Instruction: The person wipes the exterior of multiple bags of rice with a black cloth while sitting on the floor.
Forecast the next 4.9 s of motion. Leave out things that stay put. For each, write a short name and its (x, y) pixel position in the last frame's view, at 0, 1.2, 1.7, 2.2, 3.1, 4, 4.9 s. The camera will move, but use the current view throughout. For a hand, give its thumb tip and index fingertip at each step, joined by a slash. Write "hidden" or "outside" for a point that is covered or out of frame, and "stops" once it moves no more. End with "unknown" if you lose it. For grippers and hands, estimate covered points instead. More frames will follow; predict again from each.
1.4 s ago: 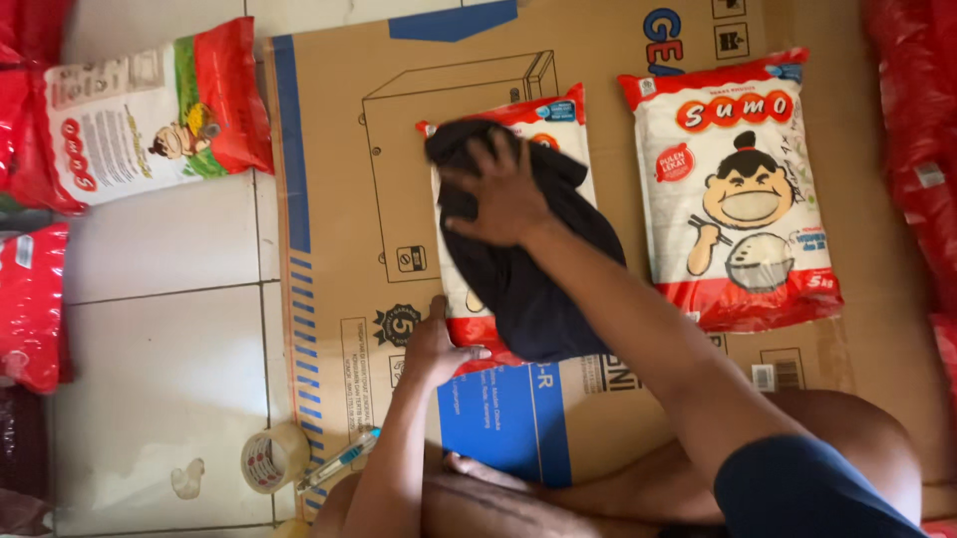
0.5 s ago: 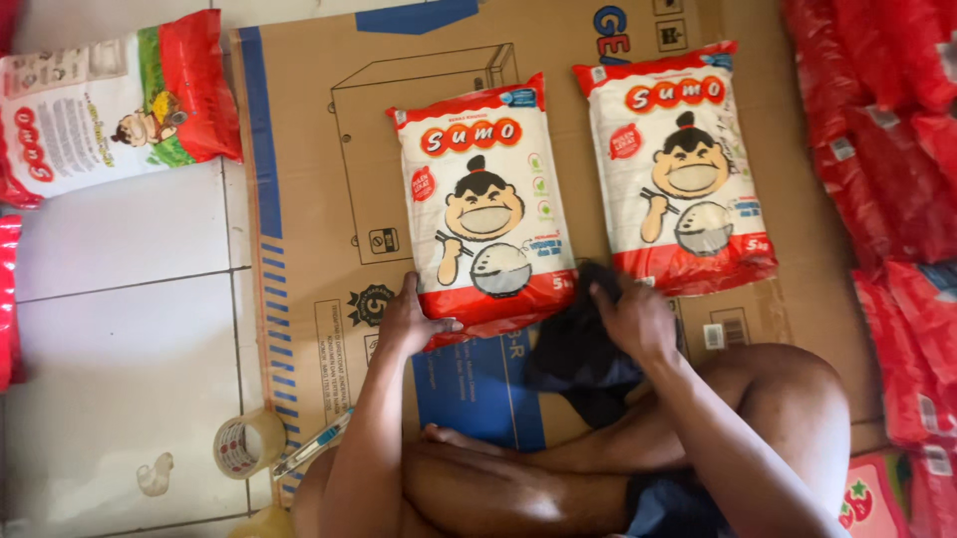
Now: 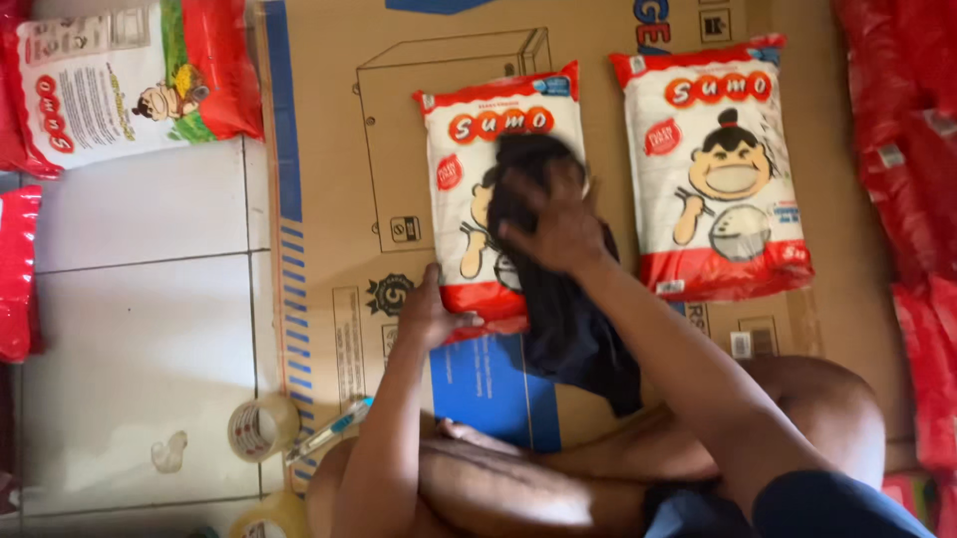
black cloth: (561, 281) (572, 213) (584, 347) (588, 355) (586, 233) (568, 253) (580, 248)
red and white Sumo rice bag: (508, 205) (513, 209) (518, 239) (532, 288) stops
left hand: (481, 323)/(447, 279) (487, 326)/(449, 278) (499, 364)/(468, 297) (497, 337)/(458, 300) (501, 332)/(466, 283) (495, 334)/(463, 286) (488, 339)/(463, 289)
right hand: (504, 232)/(510, 182) (544, 124)/(586, 87) (580, 293)/(607, 261) (522, 357)/(524, 304) (541, 165)/(560, 126) (502, 221)/(508, 186) (526, 198)/(531, 152)

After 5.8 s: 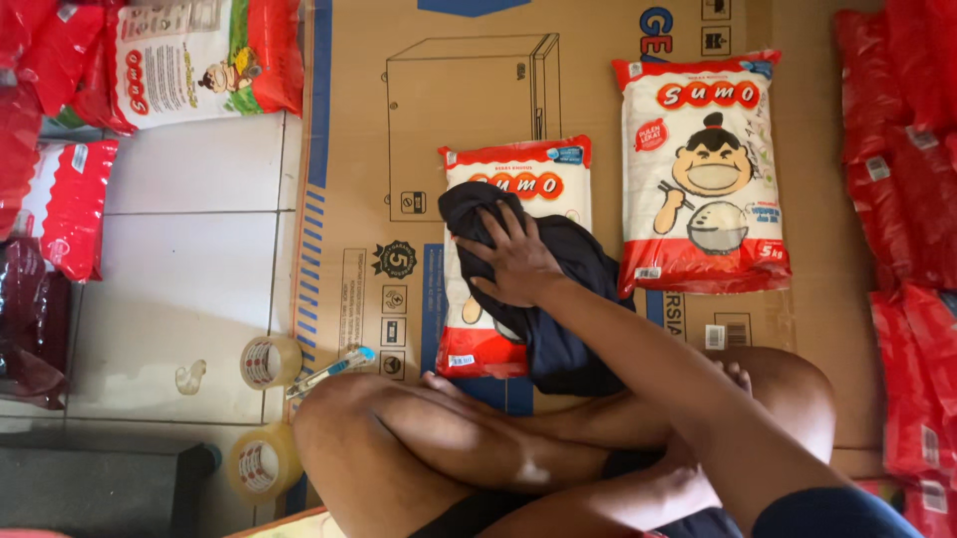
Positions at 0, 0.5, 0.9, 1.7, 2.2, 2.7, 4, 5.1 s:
black cloth: (546, 284) (536, 251) (589, 274) (533, 226) (546, 309) (568, 288) (575, 315) (553, 287)
red and white Sumo rice bag: (517, 257) (517, 257) (517, 257) (517, 257) (517, 257) (515, 251) (521, 251) (516, 201)
right hand: (476, 281)/(460, 239) (470, 220)/(468, 178) (570, 223)/(584, 185) (462, 214)/(463, 175) (508, 362)/(491, 319) (515, 314)/(537, 245) (541, 304)/(586, 272) (496, 308)/(530, 251)

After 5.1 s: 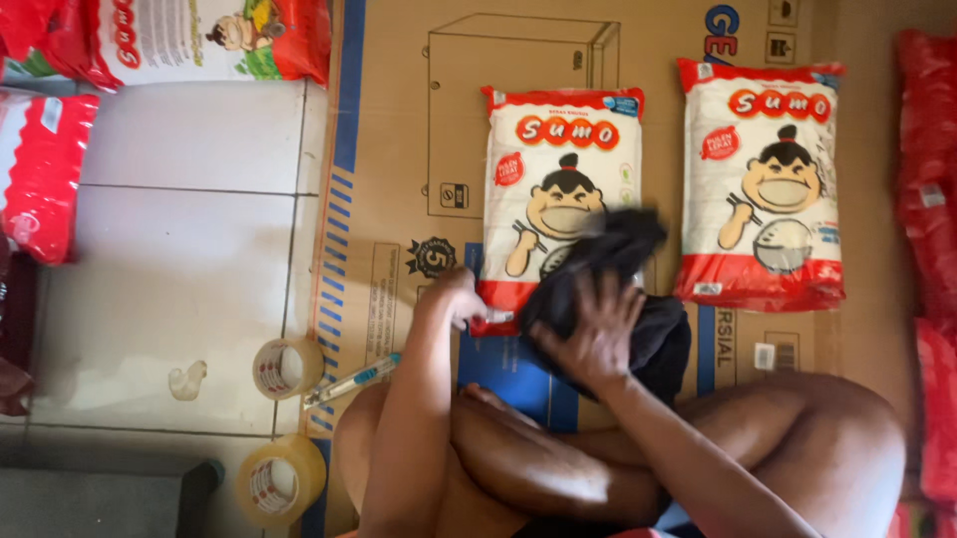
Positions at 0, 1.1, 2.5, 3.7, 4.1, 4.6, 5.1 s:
black cloth: (606, 306) (546, 228) (598, 177) (566, 305) (605, 310) (590, 309) (557, 214)
left hand: (493, 319)/(472, 294) (492, 321)/(469, 312) (482, 323)/(467, 315) (467, 339)/(466, 323) (477, 337)/(465, 330) (495, 310)/(472, 290) (485, 313)/(471, 306)
right hand: (540, 325)/(581, 266) (481, 242)/(480, 173) (593, 121)/(629, 95) (540, 333)/(523, 272) (578, 335)/(598, 275) (526, 305)/(547, 256) (525, 164)/(548, 117)

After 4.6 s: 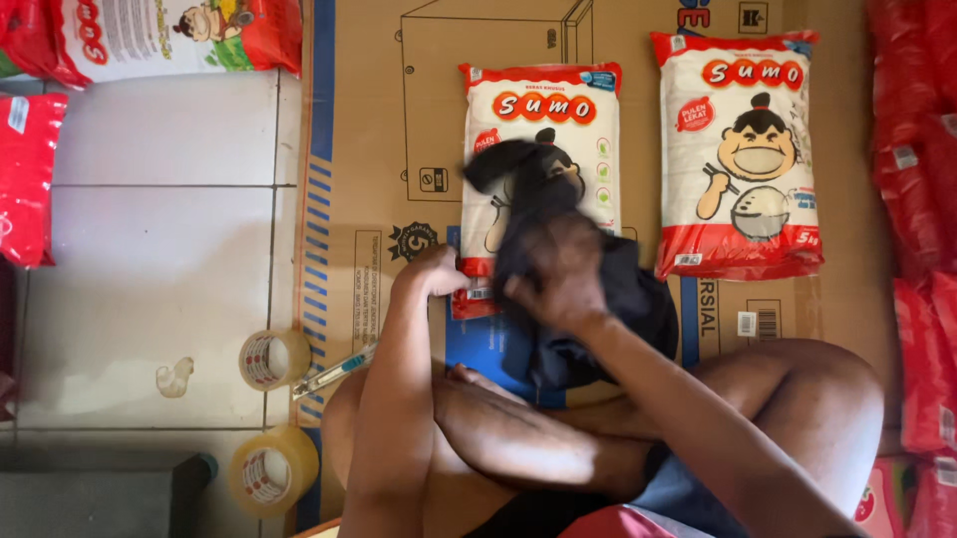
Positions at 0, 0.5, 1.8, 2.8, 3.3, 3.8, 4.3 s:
black cloth: (576, 281) (540, 190) (574, 202) (580, 254) (583, 173) (588, 232) (582, 276)
right hand: (512, 281)/(531, 231) (506, 141)/(527, 93) (593, 157)/(633, 149) (577, 192)/(630, 199) (583, 68)/(627, 77) (603, 168)/(625, 179) (534, 309)/(557, 261)

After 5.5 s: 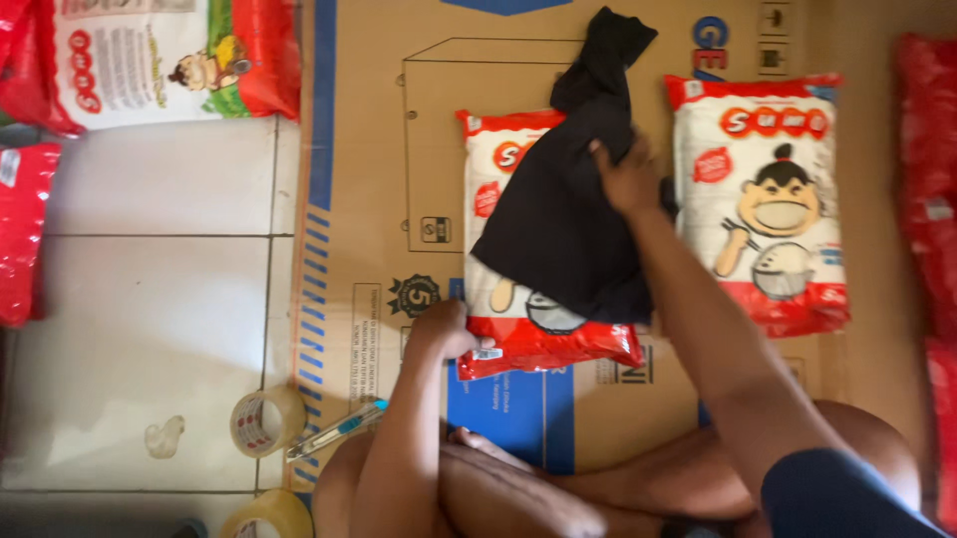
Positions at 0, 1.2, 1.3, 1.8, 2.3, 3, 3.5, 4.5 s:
black cloth: (576, 202) (593, 322) (594, 327) (607, 324) (571, 339) (662, 347) (622, 323) (529, 251)
left hand: (488, 348)/(464, 325) outside/(796, 494) outside/(801, 499) outside/(804, 504) (535, 438)/(534, 429) (443, 341)/(439, 337) (491, 353)/(465, 342) (481, 371)/(467, 354)
right hand: (595, 144)/(639, 134) (611, 300)/(617, 285) (615, 304)/(621, 290) (622, 298)/(637, 279) (501, 383)/(477, 355) (737, 317)/(738, 301) (613, 356)/(603, 331) (470, 309)/(466, 278)

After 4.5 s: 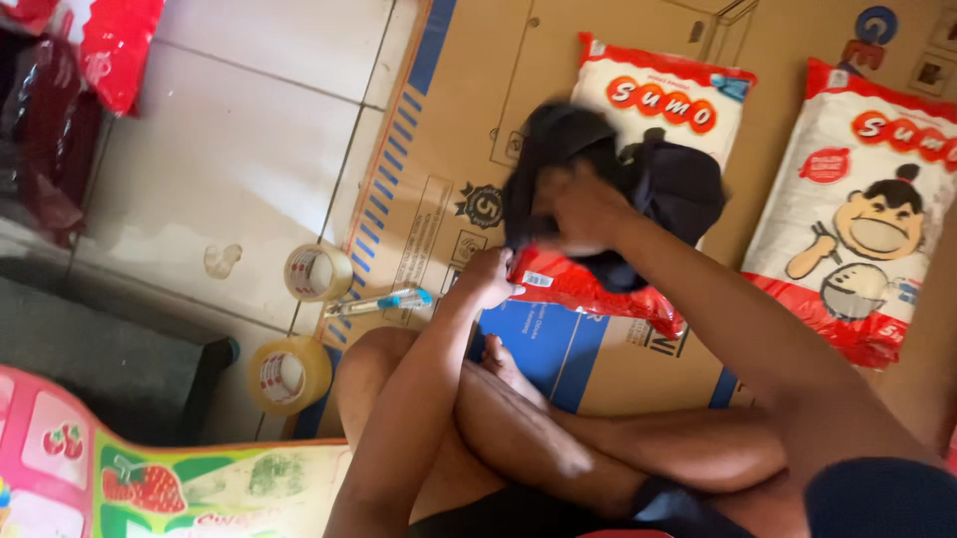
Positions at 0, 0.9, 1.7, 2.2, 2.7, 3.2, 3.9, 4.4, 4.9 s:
black cloth: (613, 191) (589, 238) (681, 276) (592, 278) (678, 292) (705, 308) (620, 218) (673, 265) (697, 176)
left hand: (523, 294)/(513, 275) (512, 289)/(502, 269) (510, 288)/(508, 282) (515, 287)/(512, 262) (568, 276)/(546, 223) (565, 275)/(538, 220) (538, 300)/(513, 231) (558, 299)/(527, 221) (559, 297)/(526, 221)
right hand: (537, 229)/(540, 201) (539, 296)/(530, 273) (691, 317)/(692, 290) (577, 329)/(558, 299) (651, 329)/(662, 313) (680, 346)/(692, 326) (555, 242)/(568, 182) (618, 293)/(646, 232) (687, 113)/(732, 73)

